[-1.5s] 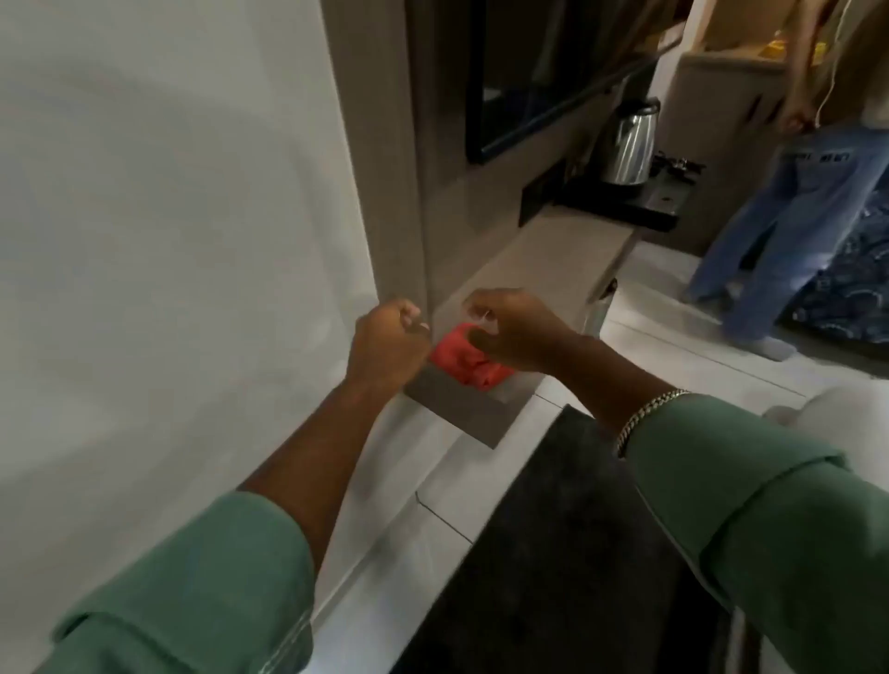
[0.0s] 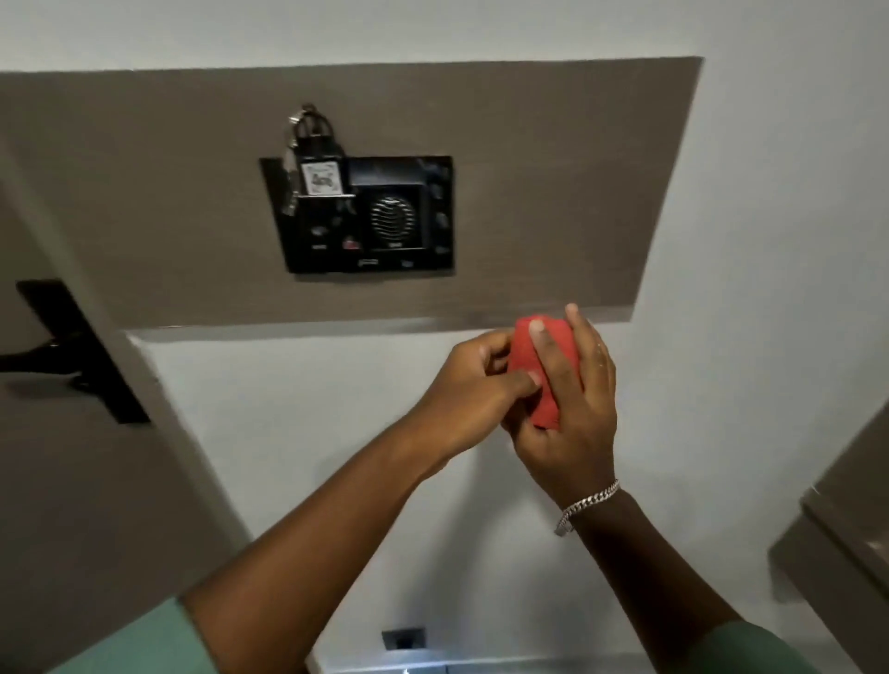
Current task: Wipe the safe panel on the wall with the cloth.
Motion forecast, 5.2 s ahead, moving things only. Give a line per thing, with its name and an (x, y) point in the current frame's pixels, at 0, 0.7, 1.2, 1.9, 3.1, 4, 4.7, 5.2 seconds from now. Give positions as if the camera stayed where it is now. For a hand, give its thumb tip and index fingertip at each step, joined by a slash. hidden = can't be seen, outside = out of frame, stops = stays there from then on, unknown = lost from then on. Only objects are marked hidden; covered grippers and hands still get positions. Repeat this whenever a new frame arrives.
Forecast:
red cloth: (542, 368) (417, 229) (407, 211) (421, 227) (410, 219) (452, 265) (318, 239) (343, 229)
left hand: (521, 365)/(543, 334) (255, 191)/(224, 97) (254, 190)/(221, 95) (253, 190)/(221, 95) (260, 190)/(223, 93) stops
right hand: (511, 378)/(537, 312) (389, 240)/(441, 184) (384, 218)/(410, 168) (393, 235)/(412, 184) (383, 228)/(404, 173) (425, 283)/(433, 232) (296, 242)/(335, 188) (323, 217)/(377, 159)

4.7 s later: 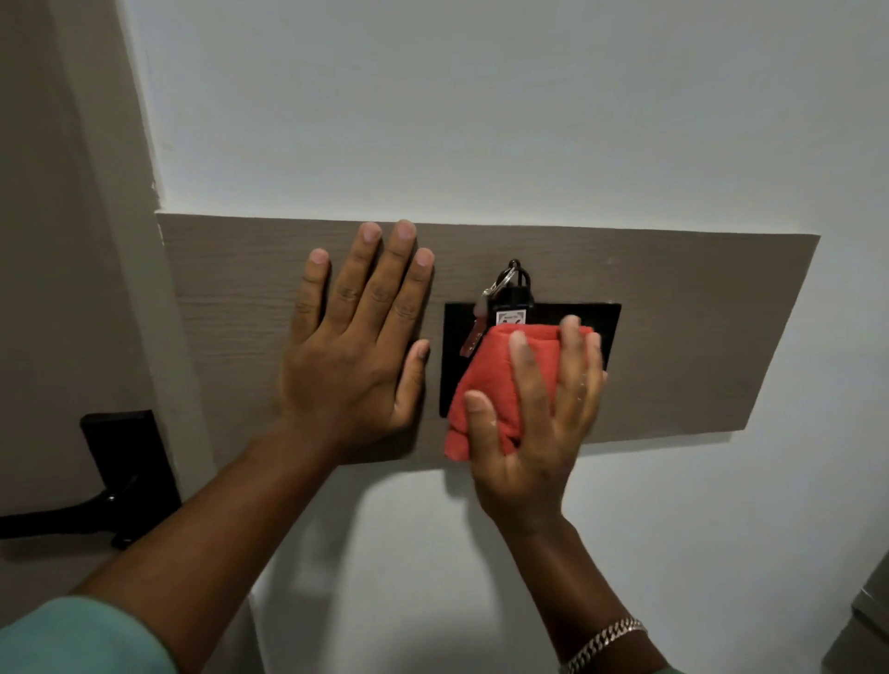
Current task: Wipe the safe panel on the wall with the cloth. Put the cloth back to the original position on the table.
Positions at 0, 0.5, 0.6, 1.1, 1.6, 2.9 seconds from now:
red cloth: (511, 386) (534, 375) (519, 361) (530, 391) (581, 389) outside
left hand: (420, 332)/(413, 242) (420, 330)/(412, 240) (415, 331)/(407, 241) (424, 339)/(410, 248) (575, 426)/(539, 389) outside
right hand: (476, 386)/(518, 332) (506, 361)/(555, 304) (482, 353)/(534, 290) (480, 409)/(524, 332) (539, 416)/(634, 305) outside

